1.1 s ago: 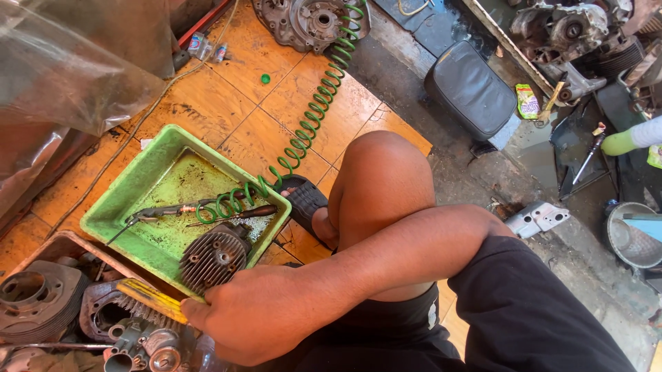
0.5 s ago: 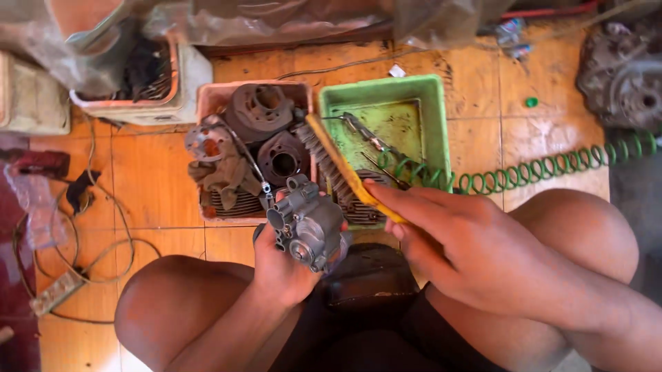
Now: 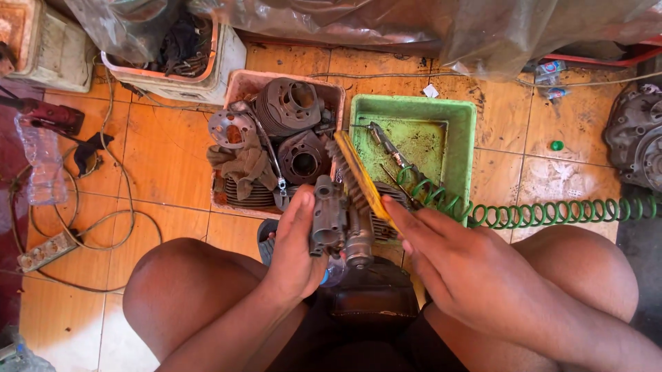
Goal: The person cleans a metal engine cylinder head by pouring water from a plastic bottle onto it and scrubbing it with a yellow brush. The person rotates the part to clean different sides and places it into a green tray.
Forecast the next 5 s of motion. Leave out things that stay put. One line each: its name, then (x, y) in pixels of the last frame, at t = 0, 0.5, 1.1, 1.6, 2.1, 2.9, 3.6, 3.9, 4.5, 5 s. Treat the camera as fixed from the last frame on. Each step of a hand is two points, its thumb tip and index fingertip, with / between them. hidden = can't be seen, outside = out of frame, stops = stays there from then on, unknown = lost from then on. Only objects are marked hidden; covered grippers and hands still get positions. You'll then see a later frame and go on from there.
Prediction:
yellow scrub brush: (362, 184) (361, 193) (374, 226) (390, 209) (342, 164) (318, 160) (334, 181) (353, 188) (352, 288) (399, 274)
grey metal engine part (carburetor): (339, 222) (340, 208) (320, 210) (291, 223) (263, 179) (279, 160) (305, 160) (320, 174) (311, 239) (335, 249)
left hand: (309, 195)/(317, 218) (314, 190)/(322, 204) (287, 186)/(313, 193) (257, 212)/(292, 200) (234, 171)/(264, 174) (253, 140)/(279, 144) (281, 140)/(313, 150) (294, 156)/(325, 164) (282, 223)/(306, 230) (305, 241)/(313, 273)
right hand: (410, 251)/(385, 200) (398, 243)/(370, 214) (431, 282)/(396, 241) (421, 254)/(409, 214) (363, 180)/(363, 175) (330, 188)/(334, 166) (333, 221)/(338, 233) (353, 235)/(349, 245) (349, 357)/(359, 368) (390, 343)/(387, 337)

